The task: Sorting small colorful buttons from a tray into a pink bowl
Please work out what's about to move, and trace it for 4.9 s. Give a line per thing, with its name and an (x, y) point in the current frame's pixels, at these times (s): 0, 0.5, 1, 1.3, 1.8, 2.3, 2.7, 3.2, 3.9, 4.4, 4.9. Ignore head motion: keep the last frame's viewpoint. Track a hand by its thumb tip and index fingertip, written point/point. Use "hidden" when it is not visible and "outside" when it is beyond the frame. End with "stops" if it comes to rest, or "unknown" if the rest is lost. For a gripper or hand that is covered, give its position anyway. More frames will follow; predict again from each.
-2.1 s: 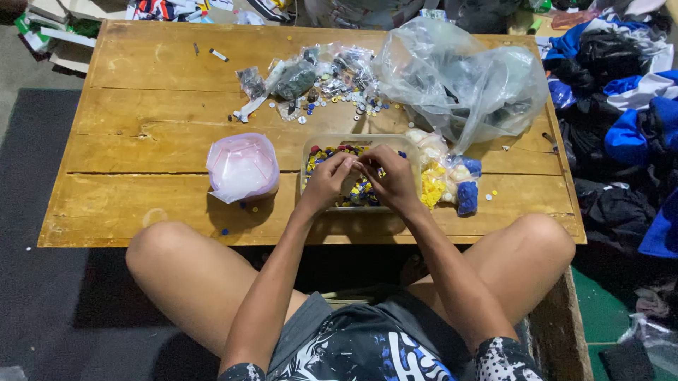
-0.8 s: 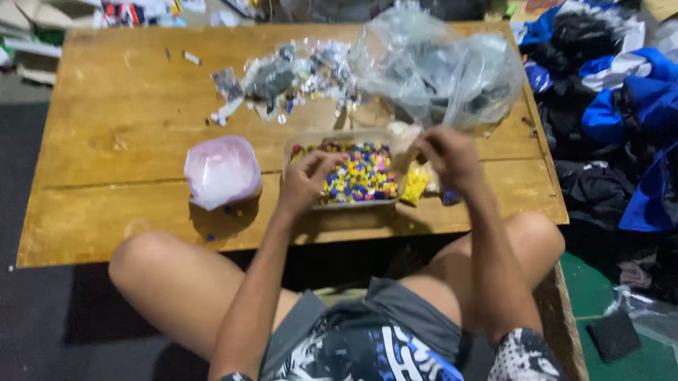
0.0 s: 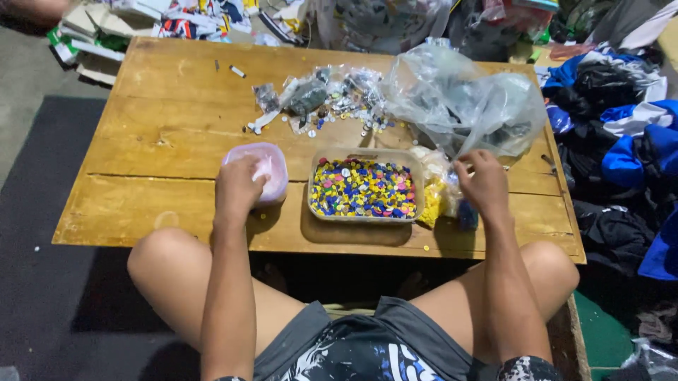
small clear zip bag: hidden (258, 174) (250, 163) (334, 176) (366, 183) (366, 184) (369, 182) (373, 181) (363, 178) (375, 172) (371, 169)
left hand: (266, 176)/(260, 162) (274, 186)/(268, 166) (252, 155)/(254, 145) (345, 175)/(347, 163) (377, 181)/(372, 176) (365, 176)/(367, 170) (366, 176)/(367, 177) (374, 182)/(366, 182) (344, 158)/(345, 167) (355, 179)/(359, 169) (353, 185)/(351, 155)
right hand: (455, 165)/(459, 161) (413, 175)/(411, 168) (388, 180)/(380, 172) (371, 173)/(362, 173) (373, 171)/(373, 170) (367, 184)/(367, 177) (372, 177)/(375, 172) (375, 181)/(373, 176) (382, 183)/(382, 179) (394, 176)/(394, 172) (390, 178)/(390, 173)

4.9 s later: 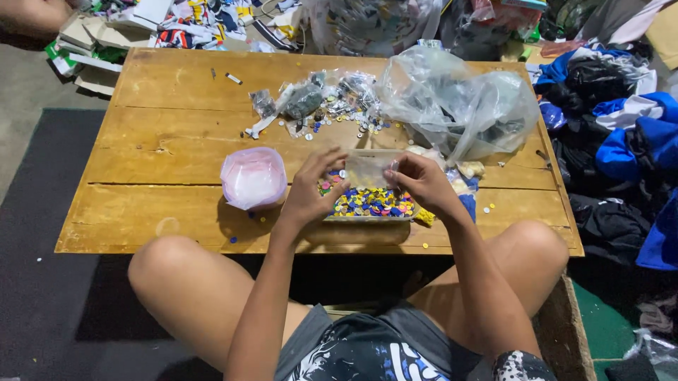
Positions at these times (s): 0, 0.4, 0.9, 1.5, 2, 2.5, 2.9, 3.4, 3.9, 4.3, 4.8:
small clear zip bag: (369, 168) (363, 187) (346, 176) (335, 172) (334, 167) (345, 173) (351, 175) (347, 170) (344, 166) (345, 166) (339, 167)
left hand: (351, 184)/(348, 155) (370, 204)/(375, 170) (363, 187)/(356, 158) (357, 173)/(338, 148) (345, 163)/(334, 149) (360, 177)/(347, 158) (359, 182)/(357, 160) (359, 173)/(351, 159) (358, 167)/(347, 151) (359, 172)/(350, 154) (356, 171)/(343, 153)
right hand: (387, 176)/(387, 172) (371, 189)/(379, 188) (379, 177)/(382, 172) (368, 188)/(363, 181) (340, 179)/(340, 174) (375, 169)/(373, 162) (362, 164)/(363, 156) (382, 159)/(380, 154) (358, 195)/(354, 180) (365, 183)/(365, 178) (372, 163)/(368, 158)

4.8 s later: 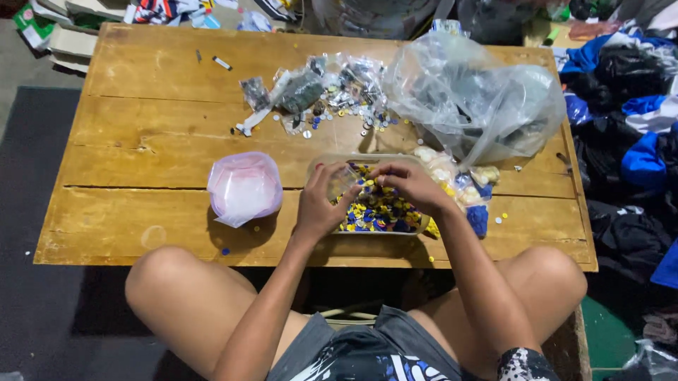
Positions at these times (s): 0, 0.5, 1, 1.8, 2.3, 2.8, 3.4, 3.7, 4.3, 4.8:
small clear zip bag: (341, 183) (337, 182) (340, 182) (347, 187) (332, 179) (334, 181) (347, 189) (323, 175) (323, 174) (333, 180)
left hand: (360, 189)/(346, 167) (356, 182)/(342, 164) (360, 183)/(346, 163) (364, 187)/(358, 176) (345, 176)/(335, 159) (350, 179)/(338, 162) (363, 191)/(358, 171) (330, 167)/(329, 157) (326, 168)/(323, 157) (350, 178)/(338, 163)
right hand: (379, 176)/(373, 169) (390, 185)/(380, 174) (370, 190)/(367, 180) (377, 167)/(373, 161) (360, 194)/(355, 188) (373, 188)/(367, 178) (362, 180)/(355, 170) (350, 206)/(346, 202) (330, 209)/(330, 205) (362, 183)/(357, 175)

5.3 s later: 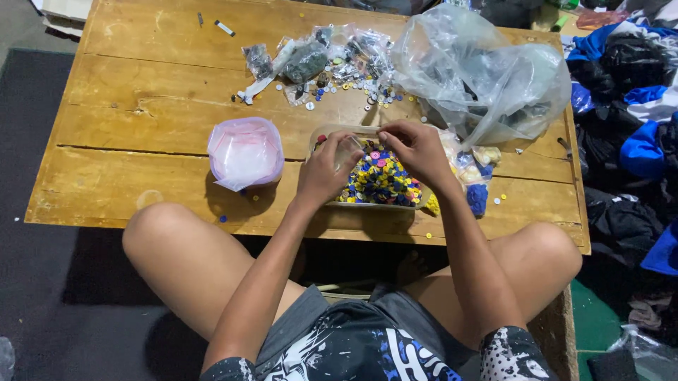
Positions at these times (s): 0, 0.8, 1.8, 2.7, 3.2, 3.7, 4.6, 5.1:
left hand: (363, 151)/(354, 134) (359, 144)/(350, 130) (361, 148)/(350, 133) (353, 140)/(344, 129) (357, 143)/(346, 130) (370, 163)/(360, 142) (363, 151)/(353, 136) (363, 151)/(352, 136)
right hand: (381, 136)/(377, 130) (377, 170)/(374, 167) (360, 180)/(352, 158) (383, 161)/(378, 152) (367, 156)/(361, 149) (376, 146)/(372, 137) (377, 173)/(368, 158) (383, 166)/(373, 158)

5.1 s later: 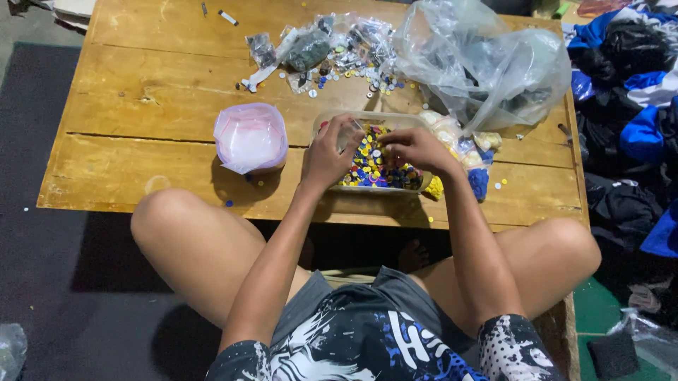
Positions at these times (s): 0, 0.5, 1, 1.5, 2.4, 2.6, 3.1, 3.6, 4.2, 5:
small clear zip bag: (349, 135) (350, 135) (350, 134) (350, 135) (348, 135) (348, 136) (348, 130) (346, 128) (349, 121) (345, 133)
left hand: (366, 133)/(355, 119) (367, 133)/(356, 117) (366, 132)/(356, 117) (366, 133)/(356, 118) (364, 134)/(356, 118) (364, 134)/(356, 118) (365, 127)/(357, 114) (362, 123)/(355, 117) (363, 114)/(358, 106) (359, 125)/(352, 121)
right hand: (385, 150)/(375, 142) (390, 150)/(378, 138) (395, 148)/(386, 135) (383, 114)/(383, 97) (383, 147)/(381, 143) (386, 142)/(385, 139) (383, 112)/(385, 106) (407, 124)/(402, 119) (367, 165)/(371, 127) (391, 140)/(384, 137)

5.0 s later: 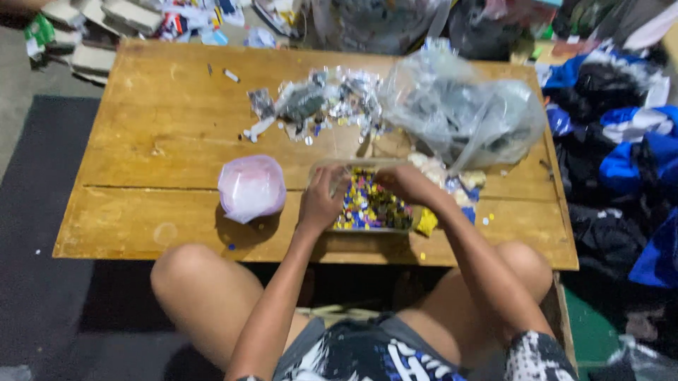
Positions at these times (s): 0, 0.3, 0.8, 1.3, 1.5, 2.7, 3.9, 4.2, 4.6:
small clear zip bag: (337, 183) (339, 182) (338, 181) (341, 181) (344, 185) (324, 178) (317, 178) stops
left hand: (349, 177)/(344, 171) (352, 177)/(345, 168) (349, 176)/(344, 168) (354, 178)/(345, 166) (360, 183)/(353, 172) (336, 171)/(326, 164) (321, 172)/(317, 164) stops
right hand: (381, 184)/(374, 182) (394, 180)/(388, 178) (382, 183)/(380, 178) (382, 185)/(380, 179) (379, 178)/(378, 170) (365, 200)/(354, 181) (370, 192)/(357, 185) (373, 184)/(365, 179) (337, 215)/(332, 210)

